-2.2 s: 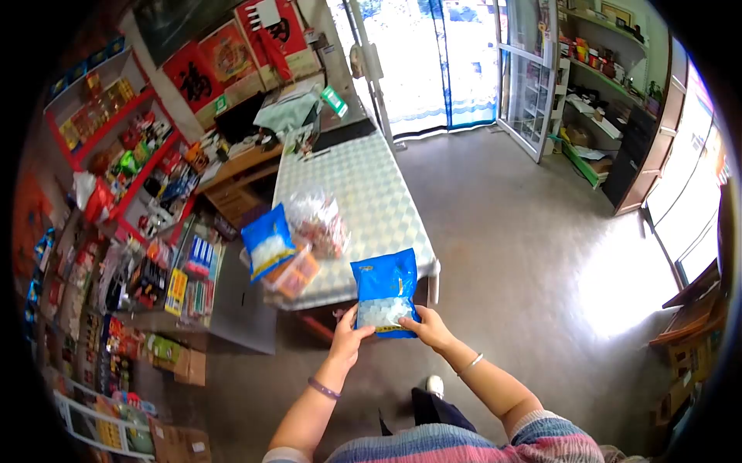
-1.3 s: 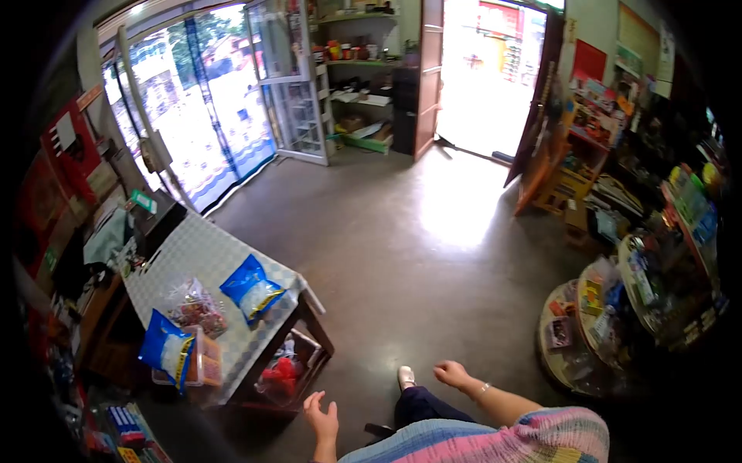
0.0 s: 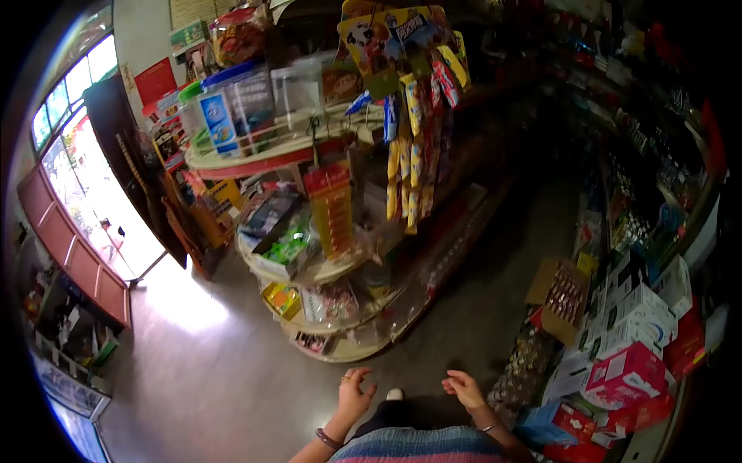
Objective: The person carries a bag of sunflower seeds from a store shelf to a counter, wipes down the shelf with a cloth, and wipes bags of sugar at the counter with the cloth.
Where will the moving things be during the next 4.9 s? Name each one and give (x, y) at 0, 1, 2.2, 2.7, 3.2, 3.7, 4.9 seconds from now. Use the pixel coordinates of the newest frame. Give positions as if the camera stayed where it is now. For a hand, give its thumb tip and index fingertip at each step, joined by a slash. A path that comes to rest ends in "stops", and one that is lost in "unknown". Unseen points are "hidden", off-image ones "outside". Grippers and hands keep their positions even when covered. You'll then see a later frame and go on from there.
clear bag of sunflower seeds: hidden (466, 59) (466, 59) (465, 54) (468, 55) (502, 60) (536, 336)
left hand: (375, 387)/(370, 373) (515, 202)/(514, 192) (504, 56)/(492, 50) (475, 60)/(463, 61) (477, 47)/(465, 46) (516, 51)/(506, 50) (565, 376)/(556, 367)
right hand: (449, 380)/(446, 374) (539, 214)/(536, 211) (471, 58)/(469, 59) (479, 60)/(473, 59) (481, 51)/(476, 48) (517, 60)/(505, 50) (524, 311)/(501, 335)

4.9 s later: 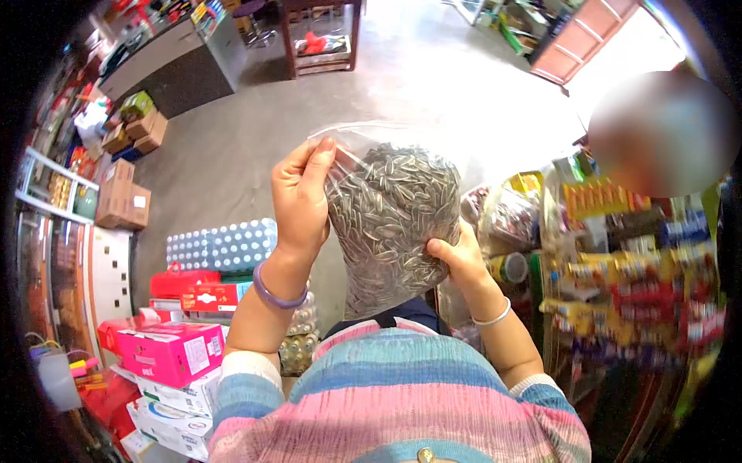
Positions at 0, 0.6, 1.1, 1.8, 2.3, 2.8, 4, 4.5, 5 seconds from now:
clear bag of sunflower seeds: (388, 220) (333, 44) (283, 10) outside (217, 2) (173, 20) (156, 25) (156, 25) hidden
left hand: (327, 142)/(347, 153) (288, 6)/(300, 11) outside outside outside/(214, 2) (176, 15)/(171, 21) (156, 25)/(152, 22) outside outside
right hand: (429, 243)/(423, 212) (364, 35)/(355, 48) (301, 1)/(301, 8) outside outside (185, 7)/(182, 4) (177, 27)/(179, 26) (226, 39)/(231, 39) (269, 33)/(275, 35)

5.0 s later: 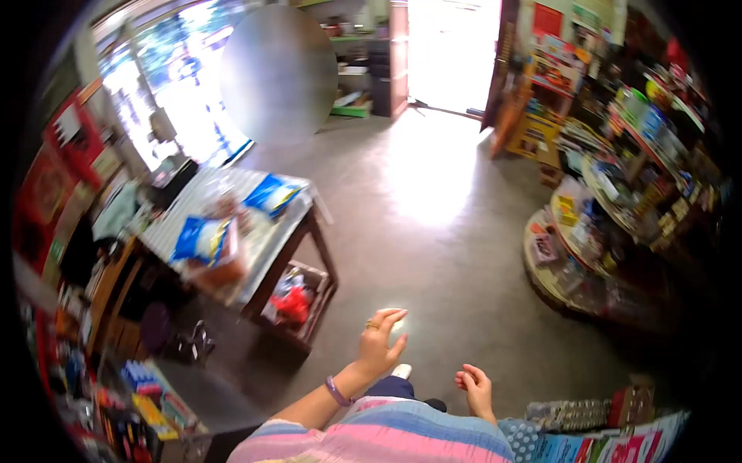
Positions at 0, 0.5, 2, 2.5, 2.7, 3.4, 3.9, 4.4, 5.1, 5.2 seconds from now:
clear bag of sunflower seeds: hidden hidden hidden hidden hidden (715, 206) (715, 205) (718, 203) (721, 239) (716, 245)
left hand: (405, 335)/(405, 314) (530, 267)/(540, 252) (692, 290)/(696, 287) (709, 270)/(712, 265) (715, 249)/(719, 243) (721, 213)/(717, 204) (717, 207)/(714, 201) (721, 201)/(719, 196) (723, 246)/(720, 236) (717, 255)/(715, 246)
right hand: (466, 374)/(464, 366) (544, 340)/(543, 336) (681, 328)/(680, 327) (713, 273)/(713, 270) (720, 243)/(721, 239) (716, 209)/(717, 207) (715, 208)/(715, 207) (721, 207)/(722, 201) (720, 255)/(724, 241) (717, 260)/(718, 242)

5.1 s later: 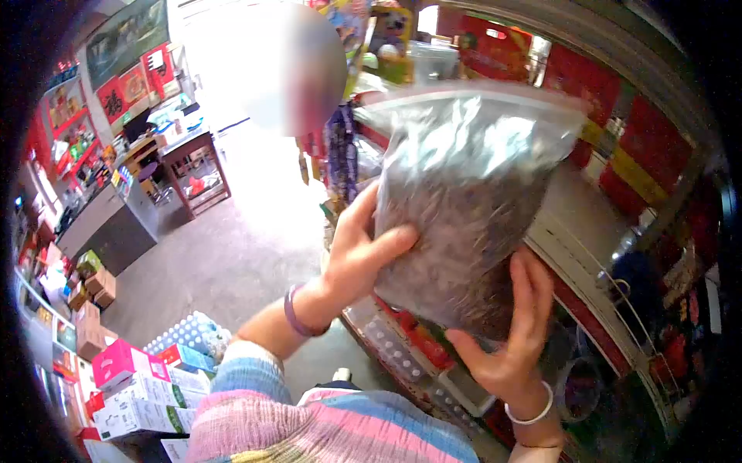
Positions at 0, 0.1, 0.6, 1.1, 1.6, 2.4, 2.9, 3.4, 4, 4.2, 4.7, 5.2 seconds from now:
clear bag of sunflower seeds: (464, 214) (380, 218) (185, 215) (158, 190) (148, 138) (108, 164) (113, 152) (90, 163) (73, 181) (71, 179) (67, 181) (75, 191)
left hand: (412, 229)/(408, 178) (348, 248)/(344, 206) (183, 235)/(181, 220) (152, 195)/(156, 196) (148, 167)/(150, 168) (115, 188)/(115, 188) (115, 177)/(114, 177) (94, 188)/(94, 188) (66, 201)/(70, 200) (64, 200)/(68, 197) (64, 201)/(65, 202) (68, 207)/(69, 207)
right hand: (463, 321)/(519, 247) (396, 304)/(451, 234) (217, 252)/(227, 231) (189, 219)/(193, 214) (178, 155)/(177, 148) (123, 180)/(122, 178) (115, 174)/(116, 174) (99, 178)/(100, 178) (84, 183)/(84, 182) (82, 184)/(82, 184) (76, 177)/(76, 179) (88, 185)/(89, 186)

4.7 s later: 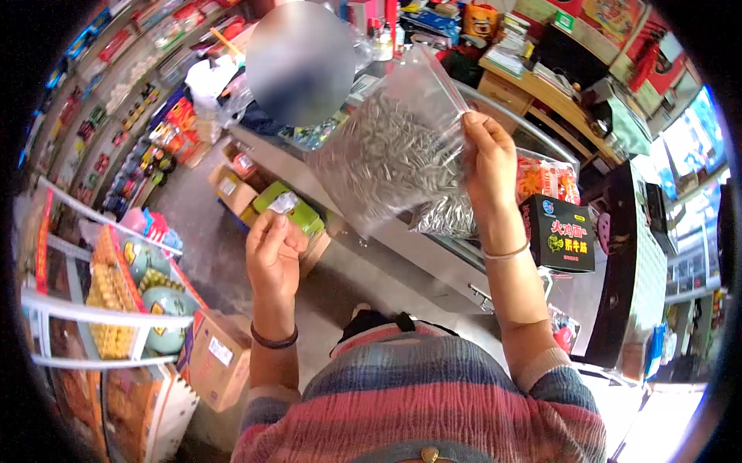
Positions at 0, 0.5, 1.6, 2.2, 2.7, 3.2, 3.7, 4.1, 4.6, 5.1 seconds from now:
clear bag of sunflower seeds: (392, 148) (389, 147) (552, 406) hidden hidden hidden hidden hidden hidden hidden
left hand: (278, 217)/(282, 231) (298, 195)/(302, 205) outside outside outside unknown
right hand: (467, 119)/(457, 120) (470, 170)/(469, 171) outside outside outside unknown

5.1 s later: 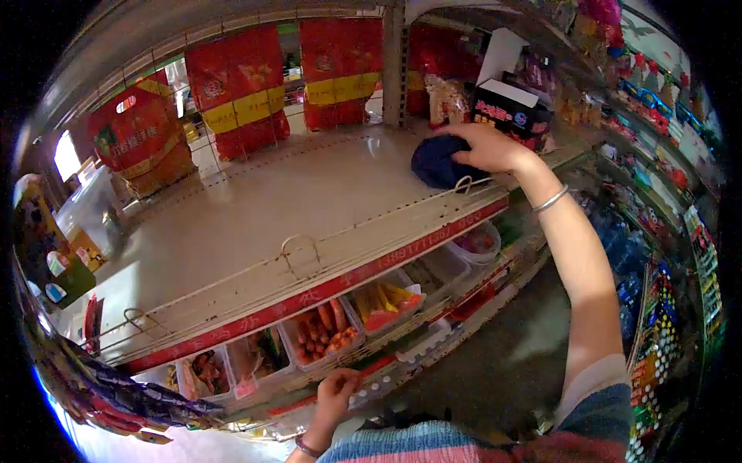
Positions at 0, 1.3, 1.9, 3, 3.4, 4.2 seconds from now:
dark blue cloth: (446, 161) (318, 167) (389, 132) (359, 152) (295, 172) (395, 142)
left hand: (355, 380)/(357, 374) (282, 272)/(257, 248) (295, 273)/(267, 262) (291, 282)/(265, 265) (295, 283)/(269, 259) (291, 266)/(264, 252)
right hand: (454, 152)/(442, 130) (261, 183)/(263, 162) (370, 133)/(368, 123) (304, 151)/(314, 141) (224, 186)/(234, 161) (370, 140)/(378, 124)

